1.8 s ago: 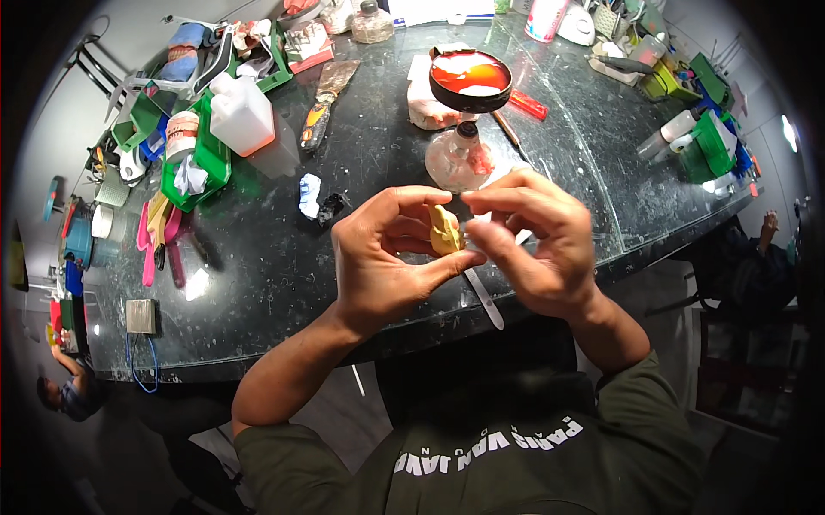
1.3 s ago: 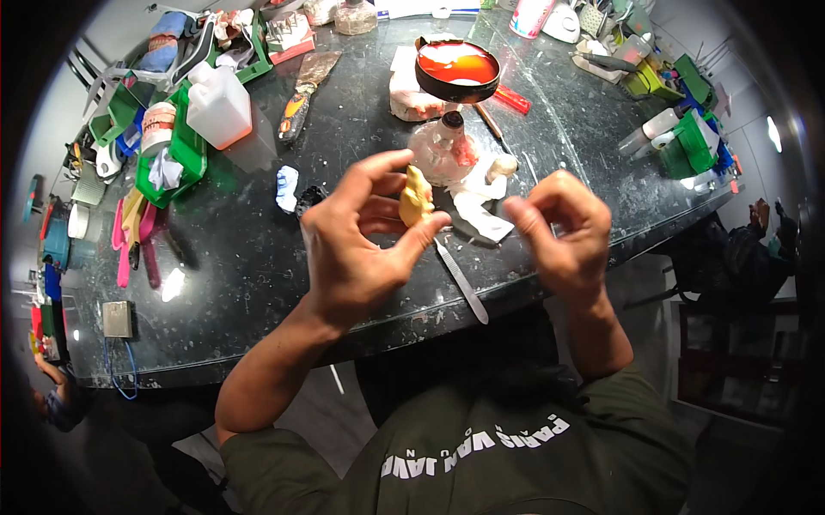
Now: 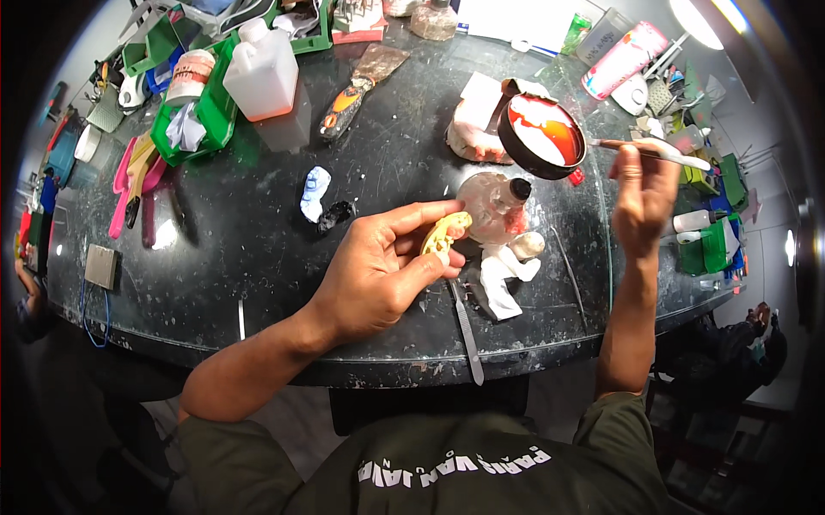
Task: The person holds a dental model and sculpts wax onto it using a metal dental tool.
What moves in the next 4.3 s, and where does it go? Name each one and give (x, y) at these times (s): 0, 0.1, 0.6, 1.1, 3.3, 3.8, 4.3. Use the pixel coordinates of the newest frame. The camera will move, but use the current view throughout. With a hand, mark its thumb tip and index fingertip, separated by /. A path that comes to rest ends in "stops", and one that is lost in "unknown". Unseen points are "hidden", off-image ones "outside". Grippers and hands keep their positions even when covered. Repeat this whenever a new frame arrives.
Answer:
yellow dental model: (445, 236) (444, 232) (445, 238) (446, 246) (454, 258) (445, 247) (423, 239)
wooden-handled wax knife: (648, 151) (675, 172) (665, 214) (647, 200) (564, 288) (614, 252) (583, 200)
left hand: (445, 253)/(459, 199) (451, 256)/(459, 201) (458, 267)/(455, 192) (460, 274)/(457, 203) (472, 297)/(465, 212) (462, 284)/(453, 203) (440, 267)/(435, 193)
right hand: (627, 144)/(630, 140) (667, 160)/(673, 159) (691, 232)/(680, 197) (660, 196)/(651, 175) (574, 316)/(576, 278) (652, 268)/(649, 241) (566, 174)/(575, 197)

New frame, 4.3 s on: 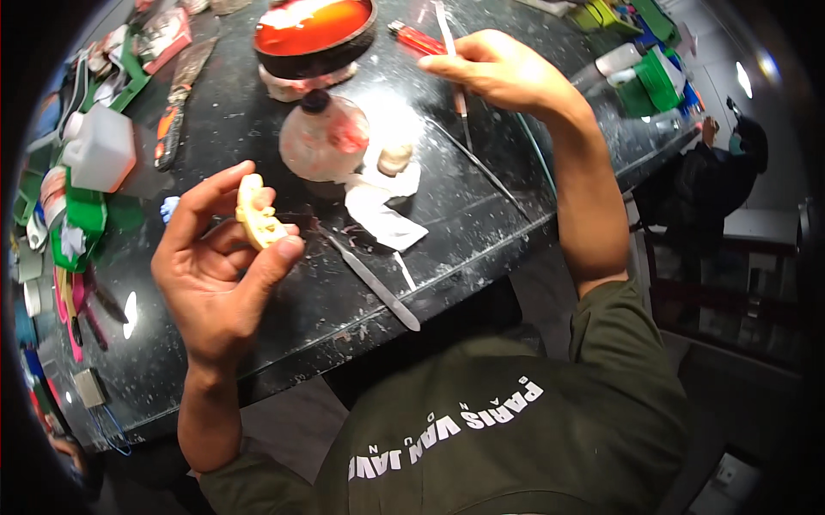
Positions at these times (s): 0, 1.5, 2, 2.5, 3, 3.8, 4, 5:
yellow dental model: (258, 214) (279, 209) (277, 202) (279, 208) (297, 215) (302, 217) (304, 217) (296, 214)
wooden-handled wax knife: (455, 75) (379, 81) stops
thin metal dental carver: (480, 165) (483, 170) (508, 93) outside (448, 1) (471, 4) (480, 14) (350, 163)
left hand: (289, 233)/(252, 159) (313, 231)/(272, 161) (311, 226)/(264, 151) (316, 236)/(268, 161) (328, 240)/(289, 165) (333, 240)/(302, 183) (333, 241)/(302, 184) (326, 253)/(287, 163)
right hand: (428, 57)/(455, 78) (488, 159)/(493, 139) (518, 80)/(521, 71) (563, 1)/outside (539, 8)/outside (542, 11)/outside (560, 17)/(532, 3) (493, 129)/(455, 108)

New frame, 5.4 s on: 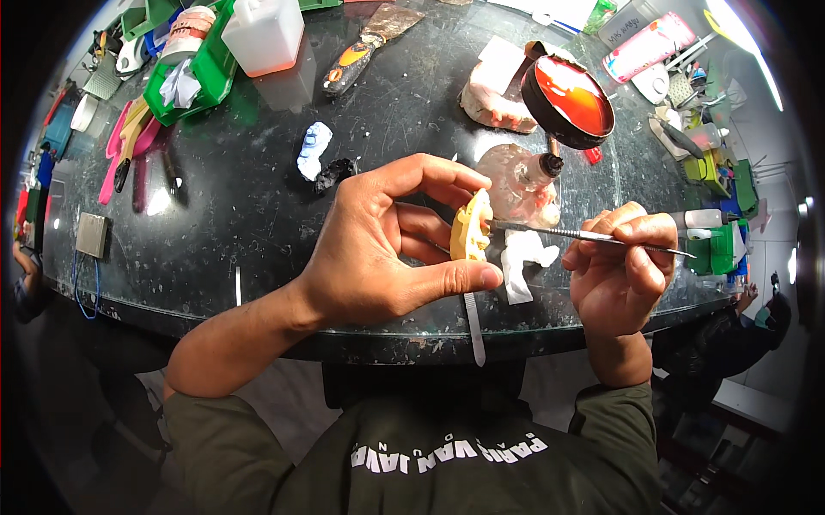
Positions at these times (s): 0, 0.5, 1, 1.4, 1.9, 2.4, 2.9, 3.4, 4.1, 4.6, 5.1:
yellow dental model: (470, 228) (470, 228) (469, 228) (469, 228) (469, 229) (469, 230) (469, 230) (469, 232) (463, 225) (460, 219) (455, 219)
thin metal dental carver: (590, 236) (592, 236) (594, 234) (593, 234) (593, 237) (595, 236) (595, 237) (596, 239) (643, 195) (659, 167) (644, 229)
right hand: (635, 248)/(623, 221) (639, 248)/(626, 221) (640, 247)/(627, 220) (640, 245)/(626, 220) (644, 249)/(628, 221) (643, 250)/(629, 220) (646, 247)/(631, 220) (644, 250)/(630, 222) (699, 253)/(692, 211) (690, 193)/(682, 164) (682, 249)/(675, 214)

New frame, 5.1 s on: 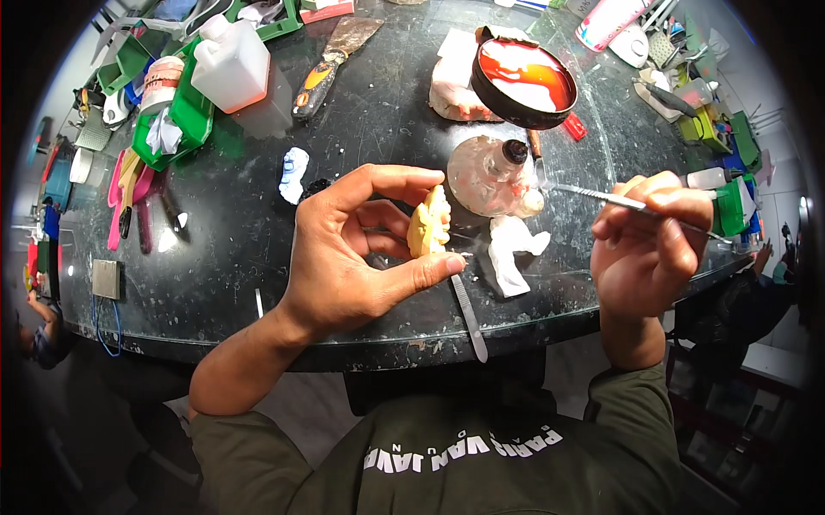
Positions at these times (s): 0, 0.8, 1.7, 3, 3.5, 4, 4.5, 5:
thin metal dental carver: (629, 203) (570, 238) (576, 236) (568, 243) (636, 197) (626, 224) (566, 257) (565, 257)
left hand: (446, 263)/(437, 175) (451, 267)/(439, 176) (450, 265)/(440, 175) (454, 251)/(454, 175) (454, 252)/(451, 172) (450, 249)/(448, 164) (451, 258)/(450, 167) (452, 260)/(453, 172)
right hand: (674, 220)/(660, 183) (610, 239)/(603, 221) (625, 236)/(614, 219) (638, 332)/(586, 233) (684, 266)/(663, 199) (675, 298)/(651, 237) (623, 323)/(587, 254) (628, 327)/(587, 254)

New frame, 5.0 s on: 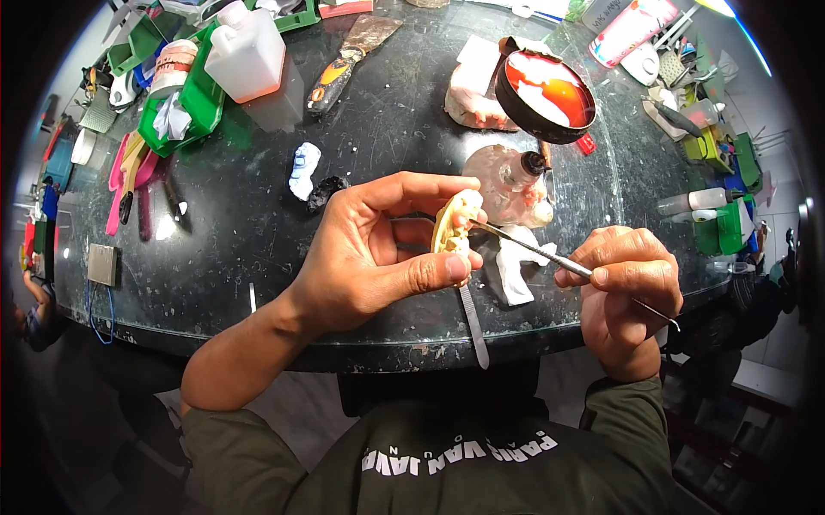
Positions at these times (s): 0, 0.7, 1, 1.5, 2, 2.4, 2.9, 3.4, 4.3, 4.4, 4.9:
yellow dental model: (455, 229) (452, 224) (453, 224) (450, 218) (447, 215) (457, 224) (453, 221) (432, 207) (432, 215) (433, 217) (438, 225)
thin metal dental carver: (577, 269) (580, 261) (610, 227) (660, 207) (639, 237) (576, 265) (620, 233) (650, 214) (644, 201) (661, 165) (674, 158)
left hand: (467, 266)/(469, 178) (464, 264)/(461, 172) (466, 259)/(465, 171) (456, 236)/(463, 162) (459, 241)/(455, 157) (459, 249)/(467, 165) (459, 247)/(465, 165) (450, 241)/(443, 159) (450, 240)/(452, 167) (450, 246)/(455, 172) (457, 254)/(465, 179)
right hand: (635, 338)/(598, 267) (630, 287)/(597, 258) (656, 258)/(643, 223) (677, 240)/(680, 200) (660, 266)/(653, 238) (606, 272)/(590, 260) (656, 259)/(642, 226) (661, 238)/(664, 209) (651, 210)/(658, 189) (663, 177)/(668, 160) (686, 157)/(676, 140)

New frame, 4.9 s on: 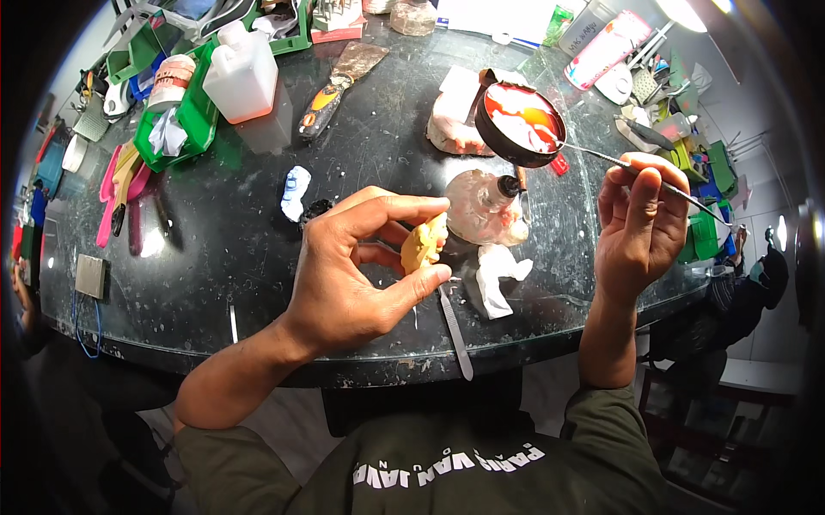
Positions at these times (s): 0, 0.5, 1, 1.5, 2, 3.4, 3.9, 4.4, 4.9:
yellow dental model: (423, 245) (433, 251) (436, 254) (438, 257) stops
thin metal dental carver: (641, 174) (572, 257) (562, 269) (561, 270) (561, 269) (567, 263) (629, 177) (592, 257) (561, 281)
right hand: (652, 172)/(642, 157) (600, 254)/(588, 230) (576, 269)/(570, 247) (576, 270)/(572, 248) (576, 269)/(571, 247) (592, 265)/(590, 239) (647, 176)/(635, 159) (624, 264)/(614, 234) (570, 295)/(566, 269)

